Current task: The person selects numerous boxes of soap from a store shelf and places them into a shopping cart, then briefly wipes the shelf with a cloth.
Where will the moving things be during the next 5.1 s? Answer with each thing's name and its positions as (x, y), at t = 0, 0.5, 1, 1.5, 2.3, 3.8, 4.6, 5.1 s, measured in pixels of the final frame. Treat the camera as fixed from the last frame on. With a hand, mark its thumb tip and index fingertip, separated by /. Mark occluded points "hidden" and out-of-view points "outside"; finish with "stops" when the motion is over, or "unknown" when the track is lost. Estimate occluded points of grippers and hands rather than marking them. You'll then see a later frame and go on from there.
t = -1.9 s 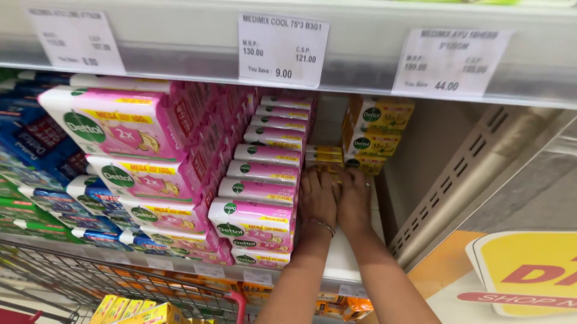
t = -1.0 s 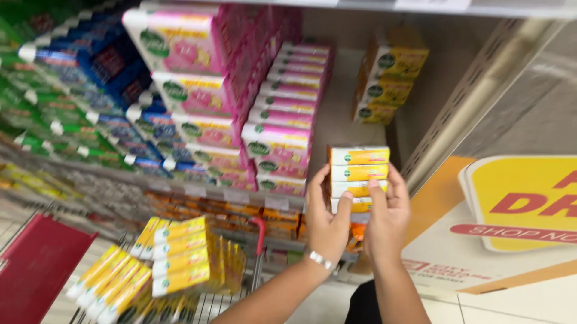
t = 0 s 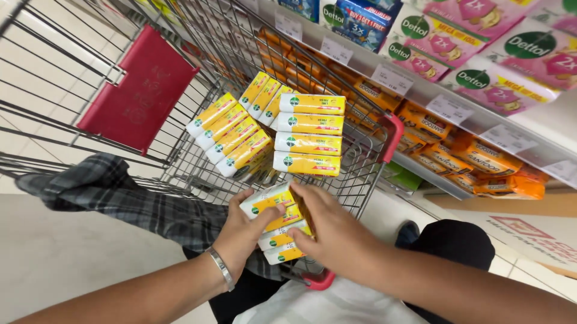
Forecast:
yellow Dettol soap multipack: (278, 223) (293, 223) (299, 224) (315, 230) (315, 230) (315, 230) hidden hidden
yellow Dettol soap multipack: hidden hidden hidden hidden outside outside (309, 232) (302, 225)
left hand: (279, 208)/(253, 193) (301, 191)/(285, 191) (299, 194)/(300, 203) (452, 260)/(455, 235) outside (553, 240)/(516, 146) (307, 240)/(285, 189) (306, 215)/(277, 203)
right hand: (292, 232)/(294, 185) (293, 196)/(291, 201) (296, 197)/(292, 187) (515, 177)/(501, 149) outside outside (312, 257)/(312, 210) (302, 221)/(294, 211)

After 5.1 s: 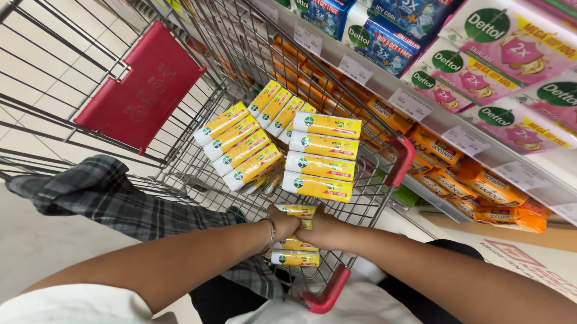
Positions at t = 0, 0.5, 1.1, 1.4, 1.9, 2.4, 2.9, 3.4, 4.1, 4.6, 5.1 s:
yellow Dettol soap multipack: outside outside outside outside outside outside outside outside (310, 267) (302, 253) (305, 258)
left hand: (300, 225)/(271, 210) (305, 229)/(294, 222) outside outside outside outside outside outside (309, 278)/(275, 225) (316, 253)/(278, 216) (416, 311)/(413, 261)
right hand: (296, 232)/(289, 221) (328, 230)/(324, 216) outside outside outside outside outside outside (344, 277)/(343, 234) (306, 276)/(315, 257) (422, 243)/(414, 215)

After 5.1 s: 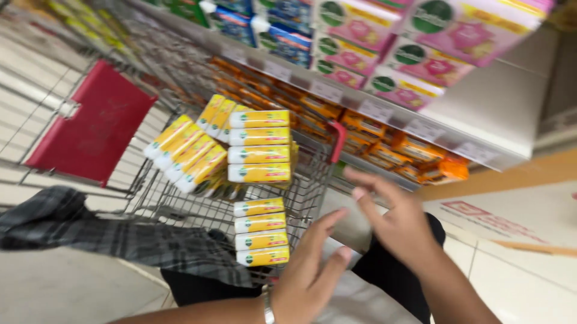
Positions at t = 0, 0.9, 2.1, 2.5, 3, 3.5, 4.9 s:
yellow Dettol soap multipack: outside outside (526, 46) (503, 98) (378, 200) (256, 234) (250, 214)
grey plaid cloth: (113, 238) (113, 238) (113, 238) (113, 238) (113, 238) (113, 238) (93, 246)
left hand: (345, 251)/(342, 214) outside (497, 46)/(480, 23) (487, 96)/(471, 58) (355, 220)/(323, 167) (248, 247)/(221, 219) (222, 267)/(224, 265)
right hand: (351, 199)/(345, 178) (567, 12)/outside (538, 58)/(551, 46) (519, 106)/(518, 89) (399, 199)/(410, 161) (284, 234)/(285, 201) (250, 278)/(243, 241)

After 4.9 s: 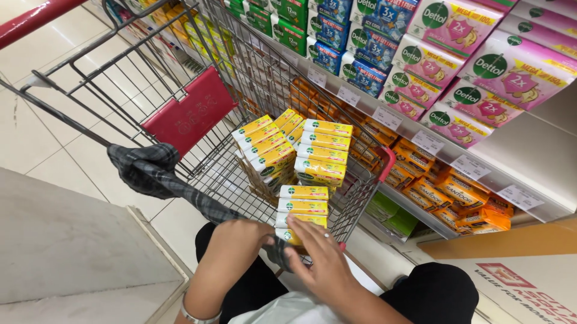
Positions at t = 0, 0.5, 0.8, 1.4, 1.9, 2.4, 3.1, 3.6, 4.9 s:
grey plaid cloth: (185, 191) (283, 222) (300, 231) (547, 233) (509, 190) (509, 178) (509, 126) (473, 140) (474, 170)
left hand: (268, 238)/(269, 238) (234, 205)/(232, 195) (242, 211)/(244, 200) (525, 169)/(518, 160) (484, 173)/(485, 160) (489, 160)/(491, 133) (490, 89)/(496, 70) (504, 67)/(508, 56) (454, 145)/(451, 137)
right hand: (290, 251)/(294, 217) (342, 209)/(333, 206) (379, 206)/(365, 209) (545, 220)/(527, 217) (492, 131)/(508, 127) (543, 108)/(564, 106) (541, 70)/(574, 67) (548, 23)/(568, 17) (460, 117)/(456, 110)

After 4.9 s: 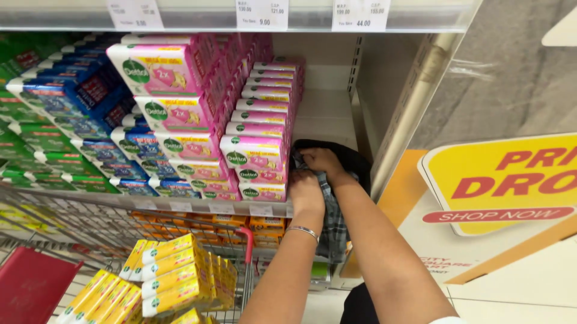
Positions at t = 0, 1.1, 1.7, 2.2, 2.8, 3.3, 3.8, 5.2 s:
grey plaid cloth: (332, 193) (334, 211) (332, 202) (330, 191) (321, 172) (326, 163) (330, 155) (328, 185)
left hand: (309, 182)/(304, 176) (322, 197)/(320, 171) (330, 180)/(324, 153) (328, 154)/(321, 138) (317, 106)/(312, 96) (349, 30)/(344, 18) (321, 84)/(315, 74) (316, 148)/(305, 136)
right hand: (305, 156)/(300, 151) (323, 154)/(326, 146) (328, 151)/(345, 141) (325, 126)/(345, 120) (320, 84)/(342, 78) (370, 22)/(387, 13) (345, 91)/(353, 84) (306, 125)/(305, 121)

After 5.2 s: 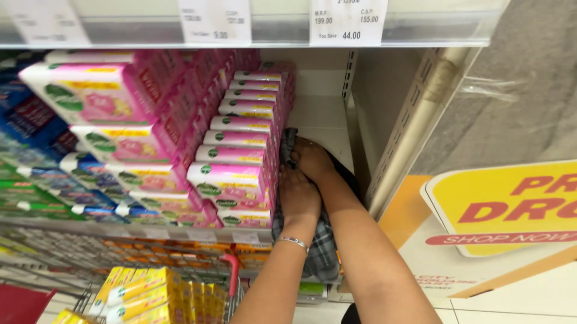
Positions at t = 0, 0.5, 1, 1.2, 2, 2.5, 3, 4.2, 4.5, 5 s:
yellow Dettol soap multipack: (140, 297) (140, 297) (140, 297) (140, 297) (140, 297) (140, 297) (140, 297) (140, 297) (156, 292) outside
grey plaid cloth: (320, 221) (324, 234) (329, 277) (348, 266) (324, 275) (327, 273) (340, 273) (323, 283) (295, 294) outside
left hand: (305, 181)/(293, 167) (311, 244)/(299, 224) (320, 282)/(314, 269) (300, 248)/(308, 233) (286, 240)/(296, 222) (287, 241)/(296, 224) (288, 240)/(291, 219) (192, 298)/(165, 280) (201, 297)/(133, 276) outside/(143, 275)
right hand: (294, 154)/(293, 149) (296, 205)/(291, 197) (346, 246)/(348, 236) (354, 256)/(354, 251) (339, 259)/(340, 254) (337, 258)/(342, 253) (331, 238)/(325, 232) (324, 265)/(318, 252) (304, 280)/(297, 271) outside/(218, 300)

